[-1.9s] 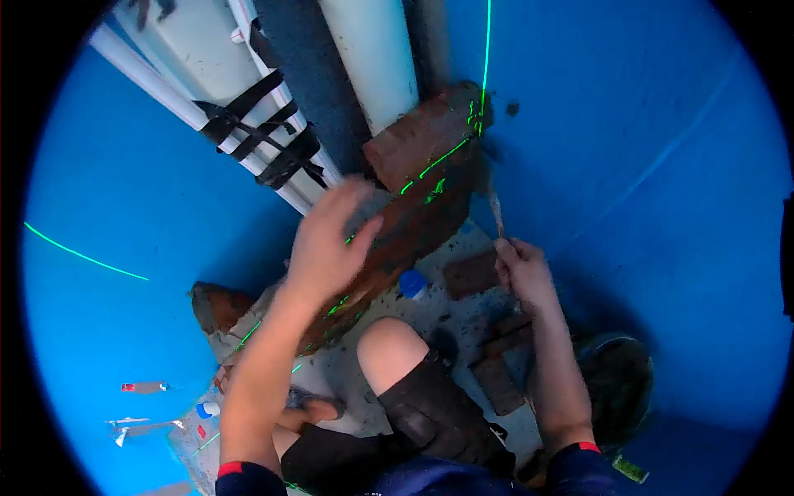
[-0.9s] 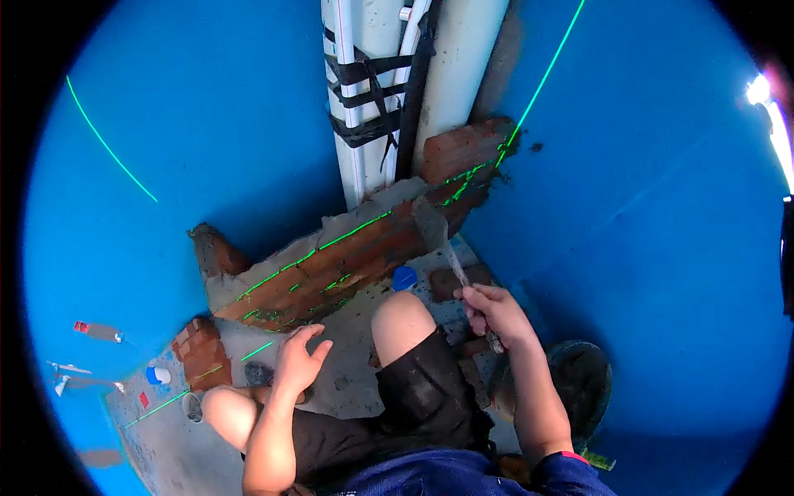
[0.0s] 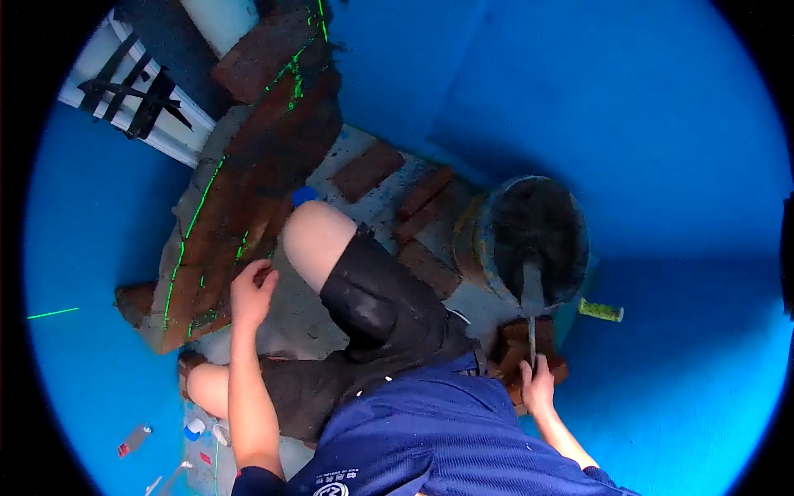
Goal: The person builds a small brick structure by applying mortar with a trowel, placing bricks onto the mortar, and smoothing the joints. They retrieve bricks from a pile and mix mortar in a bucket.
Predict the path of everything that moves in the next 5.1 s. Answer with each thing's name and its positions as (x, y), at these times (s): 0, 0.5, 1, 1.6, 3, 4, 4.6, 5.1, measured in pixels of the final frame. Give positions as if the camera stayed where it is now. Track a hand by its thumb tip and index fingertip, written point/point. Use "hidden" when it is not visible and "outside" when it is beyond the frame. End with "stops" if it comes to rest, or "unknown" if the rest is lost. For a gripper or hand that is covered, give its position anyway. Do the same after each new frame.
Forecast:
metal trowel: (532, 310) (544, 350) (553, 259) (531, 250) (575, 258) (557, 267) (532, 298) (559, 258)
red brick: (367, 171) (367, 171) (363, 172) (343, 146) (522, 248) (525, 204) (451, 157) (391, 172)
left hand: (273, 275)/(268, 264) (327, 222)/(324, 219) (356, 205)/(347, 171) (311, 170)/(327, 173) (505, 258)/(526, 221) (515, 229)/(499, 196) (459, 169)/(430, 133) (400, 196)/(368, 152)
right hand: (526, 363)/(533, 361) (537, 391)/(544, 399) (575, 286)/(581, 290) (539, 275)/(542, 280) (598, 333)/(605, 324) (563, 349)/(568, 328) (553, 381)/(555, 367) (566, 333)/(569, 313)

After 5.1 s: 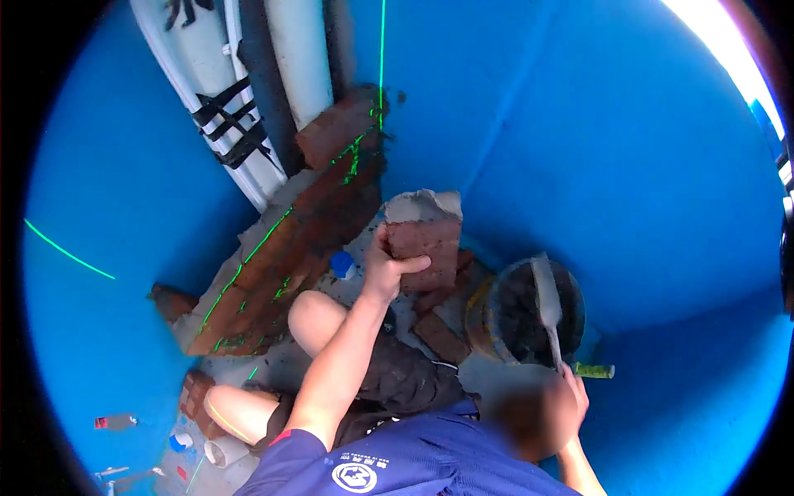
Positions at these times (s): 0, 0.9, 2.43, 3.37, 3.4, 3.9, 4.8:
metal trowel: (551, 322) (457, 294) (451, 293) (432, 255) (428, 250) (340, 141) (319, 148)
red brick: (424, 244) (273, 193) (275, 180) (268, 188) (268, 188) (270, 187) (266, 193)
left hand: (429, 263)/(409, 228) (278, 213)/(254, 189) (279, 194)/(261, 171) (249, 224)/(237, 208) stops
right hand: (556, 385)/(559, 369) (483, 352)/(486, 337) (471, 339)/(473, 328) (455, 304)/(455, 291) (452, 298)/(452, 283) (412, 184)/(397, 163) (382, 174)/(378, 164)

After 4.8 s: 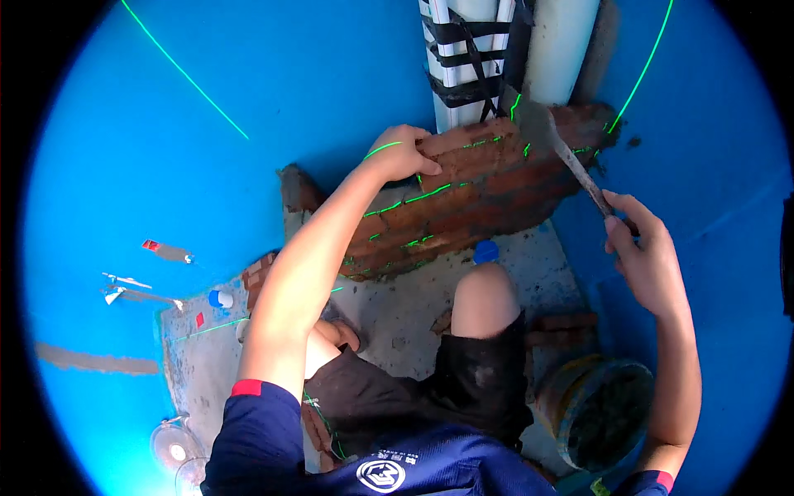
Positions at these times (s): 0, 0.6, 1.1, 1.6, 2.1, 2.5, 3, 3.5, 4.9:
metal trowel: (562, 149) (567, 155) (559, 157) (574, 218) (577, 194) (612, 170) (570, 262) (567, 215) (455, 249)
left hand: (436, 170)/(427, 141) (436, 171)/(429, 147) (439, 171)/(430, 147) (438, 173)/(431, 150) (435, 174)/(429, 148) (434, 176)/(427, 148) (391, 176)/(381, 163) (435, 329)/(429, 322) (433, 168)/(431, 148)
right hand: (612, 222)/(607, 205) (616, 211)/(609, 194) (611, 218)/(601, 198) (607, 266)/(599, 252) (619, 242)/(608, 228) (657, 246)/(641, 228) (580, 320)/(567, 327) (574, 260)/(568, 267) (459, 298)/(454, 307)

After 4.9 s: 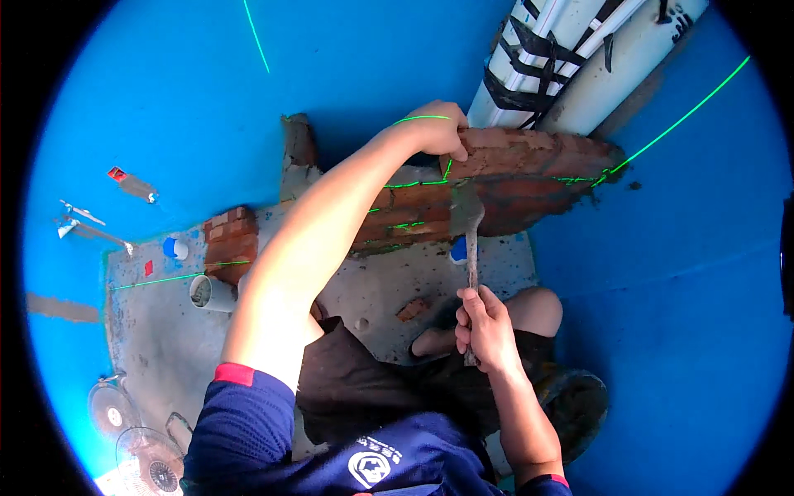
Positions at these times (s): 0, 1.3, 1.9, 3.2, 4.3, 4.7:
metal trowel: (471, 242) (502, 235) (513, 249) (544, 455) (543, 439) (591, 436)
red brick: (518, 343) (518, 343) (518, 343) (518, 343) (503, 299) (625, 250)
left hand: (462, 158)/(461, 138) (408, 256)/(411, 234) (405, 322)/(407, 308) (482, 363)/(475, 351) (479, 298)/(486, 286) (613, 251)/(611, 241)
right hand: (469, 289)/(458, 298) (512, 279)/(499, 284) (547, 326)/(517, 330) (546, 483)/(542, 489) (545, 465)/(531, 472) (571, 472)/(551, 480)

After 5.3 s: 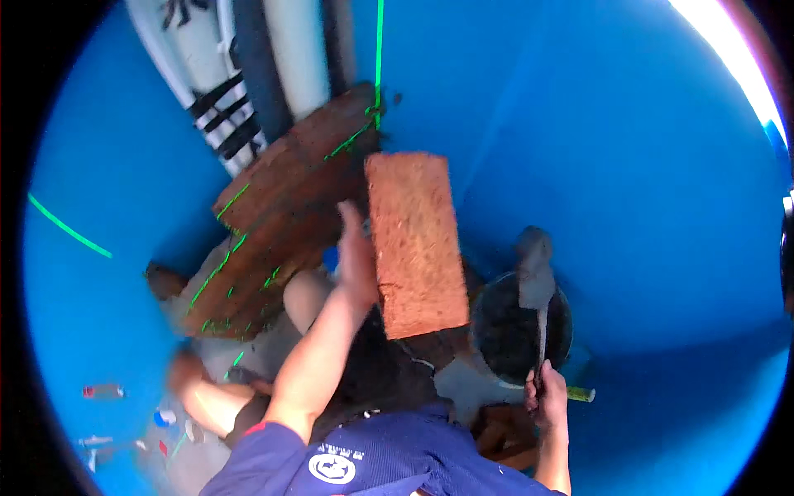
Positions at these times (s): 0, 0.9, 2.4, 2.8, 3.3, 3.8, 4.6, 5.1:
metal trowel: (542, 310) (523, 308) hidden hidden (512, 358) (505, 355) (500, 320) (475, 305)
red brick: (416, 244) (452, 316) (432, 227) (223, 211) (169, 268) (189, 259) stops
left hand: (379, 205)/(433, 209) (428, 319)/(458, 300) (419, 271)/(416, 235) (222, 254)/(197, 206) (169, 275)/(160, 246) (193, 266)/(187, 239) (198, 263)/(192, 239) (201, 267)/(191, 235)
right hand: (550, 361)/(532, 380) (576, 378)/(582, 373) (505, 434)/(513, 425) (511, 444)/(518, 436) (511, 427)/(516, 418) (503, 415)/(508, 409) (497, 379)/(501, 368) (473, 366)/(481, 353)

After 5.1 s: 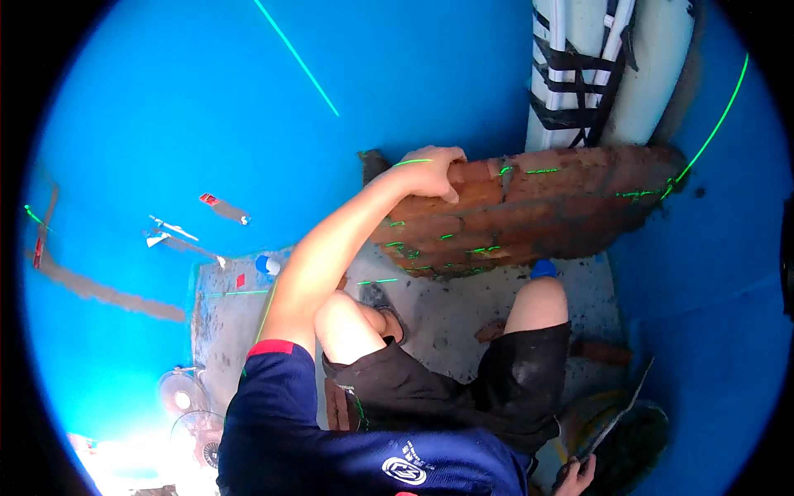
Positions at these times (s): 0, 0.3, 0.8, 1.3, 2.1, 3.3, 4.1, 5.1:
metal trowel: (620, 415) (625, 402) (530, 300) (526, 246) (506, 164) (448, 170) (473, 165) (540, 247)
left hand: (452, 201)/(459, 163) (349, 113)/(346, 117) (409, 206)/(399, 174) (411, 204)/(403, 174) (410, 202)/(404, 175) (409, 203)/(406, 177) (410, 204)/(409, 176) (410, 203)/(400, 171)
right hand: (575, 459)/(586, 453) (576, 453)/(580, 446) (569, 345)/(577, 339) (573, 281)/(583, 272) (553, 223)/(546, 204) (501, 226)/(494, 203) (527, 225)/(524, 200) (529, 310)/(539, 308)

